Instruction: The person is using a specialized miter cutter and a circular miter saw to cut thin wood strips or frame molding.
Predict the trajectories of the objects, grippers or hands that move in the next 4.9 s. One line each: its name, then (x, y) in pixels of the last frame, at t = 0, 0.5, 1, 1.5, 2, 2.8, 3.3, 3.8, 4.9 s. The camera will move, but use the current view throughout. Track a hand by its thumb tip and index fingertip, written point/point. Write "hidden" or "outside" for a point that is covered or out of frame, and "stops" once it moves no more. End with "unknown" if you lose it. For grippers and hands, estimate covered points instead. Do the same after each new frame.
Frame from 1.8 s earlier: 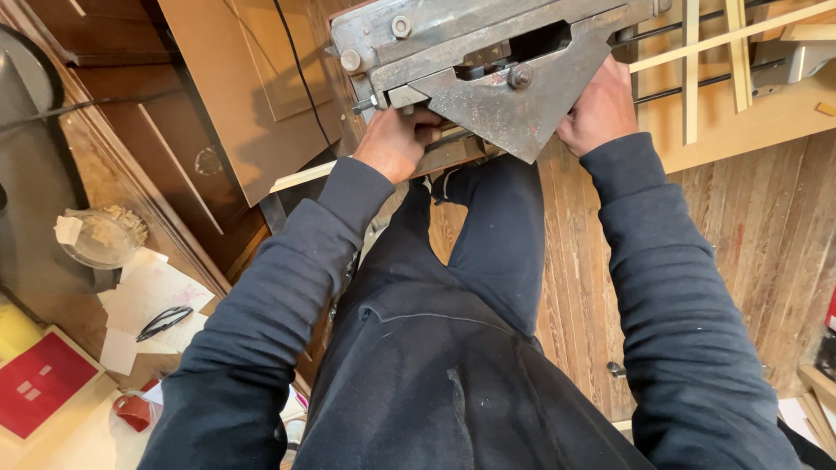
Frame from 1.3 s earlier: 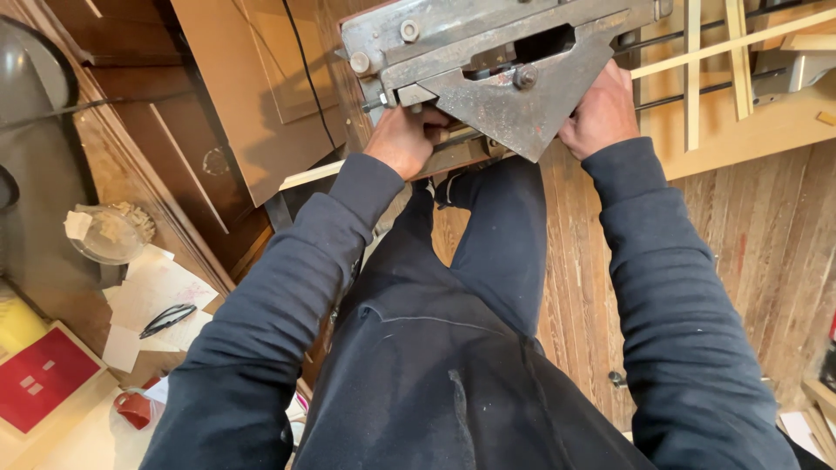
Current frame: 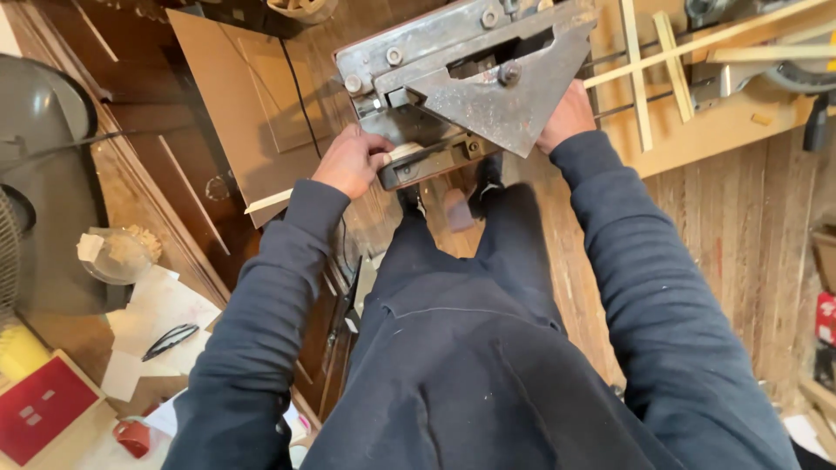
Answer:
short mitered wood strip: (277, 198) (271, 212) (343, 230) (331, 208) (338, 249) (383, 284) (396, 274) (544, 195) (547, 228)
short mitered wood strip: hidden hidden hidden hidden hidden (377, 255) (391, 246) (546, 165) (453, 253)
long thin wood strip: (679, 51) (728, 70) (649, 111) (618, 146) (613, 164) stops
left hand: (384, 163)/(388, 151) (390, 164)/(394, 154) (304, 195)/(316, 176) (268, 186)/(291, 160) (284, 226)/(312, 203) (474, 272)/(483, 245) (489, 272)/(492, 244) (548, 197)/(535, 172) (447, 248)/(450, 233)
right hand: (518, 118)/(519, 101) (518, 123)/(520, 98) (528, 120)/(525, 92) (522, 123)/(523, 93) (560, 97)/(565, 84) (515, 222)/(490, 210) (515, 224)/(508, 217) (535, 242)/(520, 233) (554, 261)/(551, 258)

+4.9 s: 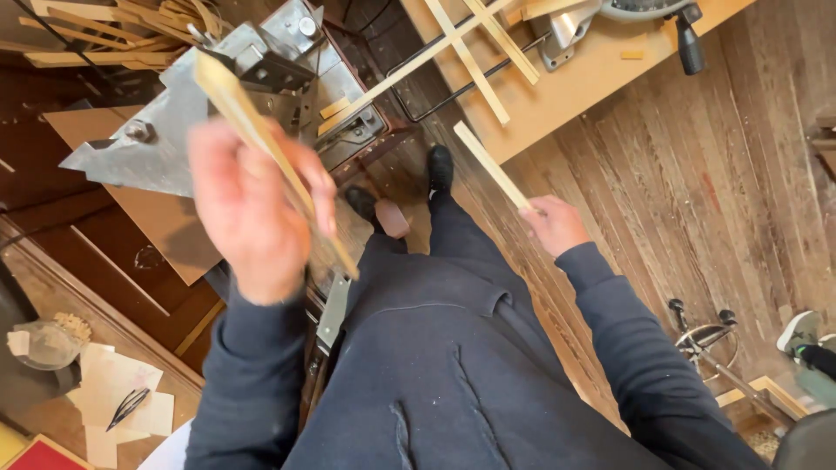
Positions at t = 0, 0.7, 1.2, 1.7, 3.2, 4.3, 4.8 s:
short mitered wood strip: (494, 170) (465, 74) (506, 6) stops
short mitered wood strip: (277, 159) (334, 222) (400, 160) (506, 154) (603, 109) (584, 124) (474, 178)
left hand: (256, 149)/(273, 140) (312, 204)/(324, 191) (398, 156)/(406, 144) (462, 172)/(454, 134) (488, 187)/(483, 166) (517, 174)/(511, 136) (483, 197)/(478, 196)
right hand: (522, 211)/(522, 209) (489, 133)/(483, 143) (477, 212)/(466, 212) (472, 216)/(465, 210) (559, 136)/(554, 136) (549, 181)/(539, 178) (481, 48)/(464, 50)

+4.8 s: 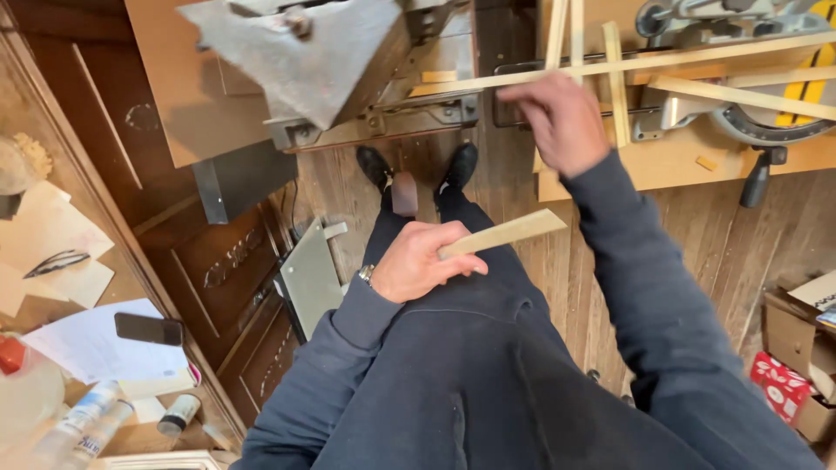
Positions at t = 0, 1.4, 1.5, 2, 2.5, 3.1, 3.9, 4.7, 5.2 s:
short mitered wood strip: (477, 240) (476, 189) (475, 200) (500, 152) (485, 185) (412, 169) (320, 249) (246, 271) (277, 264)
long thin wood strip: (640, 63) (640, 63) (640, 63) (640, 63) (661, 43) (663, 66) (638, 232) (577, 316) (581, 293)
small wood offcut: hidden (468, 62) (478, 54) (479, 151) (570, 57) hidden hidden hidden hidden
left hand: (480, 265)/(474, 259) (486, 201)/(458, 202) (487, 191)/(457, 194) (485, 165)/(480, 155) (483, 185)/(484, 176) (430, 160)/(414, 143) (392, 250)/(366, 222) (285, 244)/(285, 233) (316, 255)/(325, 230)
right hand: (524, 103)/(507, 97) (482, 60)/(487, 52) (490, 57)/(496, 49) (492, 182)/(494, 163) (575, 52)/(567, 51) (581, 62)/(589, 64) (542, 187)/(552, 198) (483, 239)/(497, 250) (488, 232)/(501, 240)

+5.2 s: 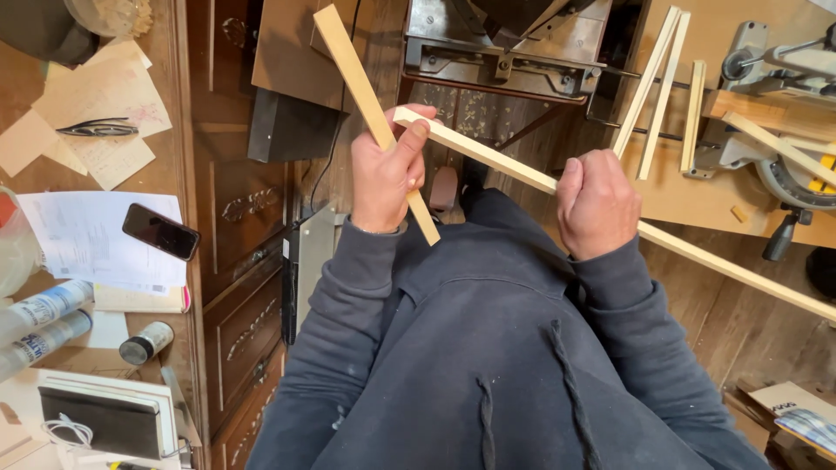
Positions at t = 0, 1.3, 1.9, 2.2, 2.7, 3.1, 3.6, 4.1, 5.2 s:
short mitered wood strip: (378, 127) (332, 132) (418, 175) (380, 135) (341, 164) (271, 112) (341, 144) (331, 125) (469, 160)
long thin wood strip: (647, 232) (648, 209) (619, 224) (615, 232) (624, 233) (614, 237) (597, 236) (597, 237) (680, 213)
left hand: (421, 125)/(429, 114) (398, 132)/(370, 117) (410, 178)/(408, 160) (386, 158)/(368, 155) (359, 153)/(348, 128) (287, 137)/(293, 100) (329, 145)/(340, 130) (355, 153)/(340, 146) (468, 170)/(486, 152)
right hand: (573, 162)/(579, 176) (602, 158)/(609, 182) (563, 178)/(570, 212) (562, 181)/(573, 212) (556, 179)/(565, 208) (547, 183)/(559, 208) (537, 177)/(553, 205) (537, 177)/(553, 205) (544, 186)/(541, 190)

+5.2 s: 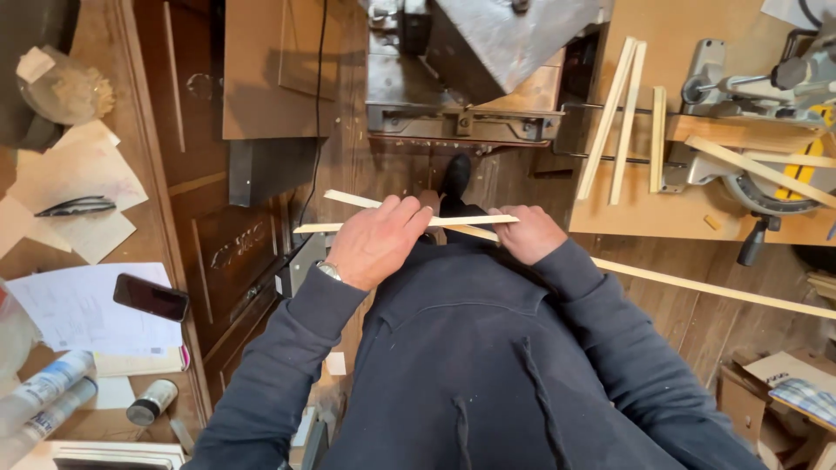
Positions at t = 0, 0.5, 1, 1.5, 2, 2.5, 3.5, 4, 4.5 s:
short mitered wood strip: (411, 223) (376, 209) (311, 118) (284, 124) (288, 123) (340, 112) (325, 123) (353, 98) (353, 98)
long thin wood strip: (607, 265) (615, 255) (568, 153) (634, 153) (601, 140) (585, 134) (596, 144) (550, 108) (550, 108)
small wood offcut: hidden hidden hidden hidden hidden hidden hidden (586, 299) (735, 380)
left hand: (412, 232)/(427, 214) (388, 206)/(393, 202) (307, 108)/(315, 100) (300, 110)/(311, 105) (304, 120)/(317, 110) (349, 114)/(357, 104) (401, 146)/(406, 116) outside (551, 450)/(548, 447)
right hand: (497, 221)/(496, 222) (513, 209)/(511, 214) (589, 112)/(602, 135) (590, 100)/(597, 124) (589, 95)/(594, 115) (601, 94)/(608, 113) (644, 87)/(642, 116) (576, 272)/(585, 293) (732, 353)/(736, 372)

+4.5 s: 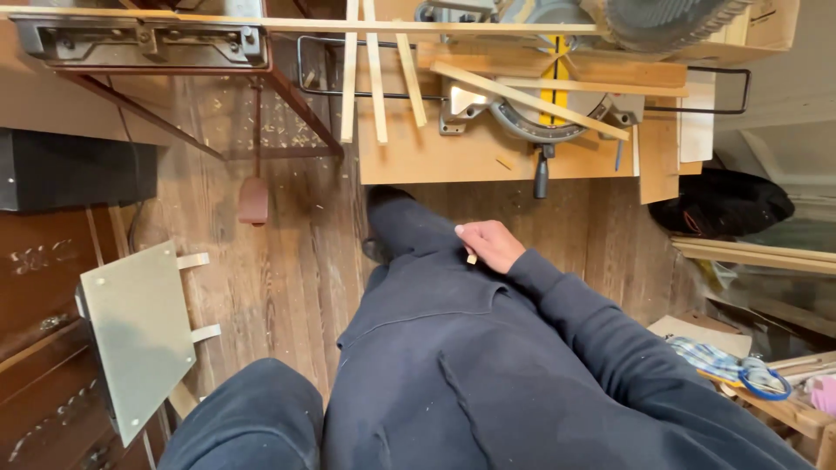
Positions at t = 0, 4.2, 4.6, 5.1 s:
long thin wood strip: (300, 25) (300, 25) (300, 25) (355, 82)
left hand: (232, 341)/(233, 341) (432, 246)/(429, 248) (398, 275)/(394, 271) (156, 226)/(160, 216)

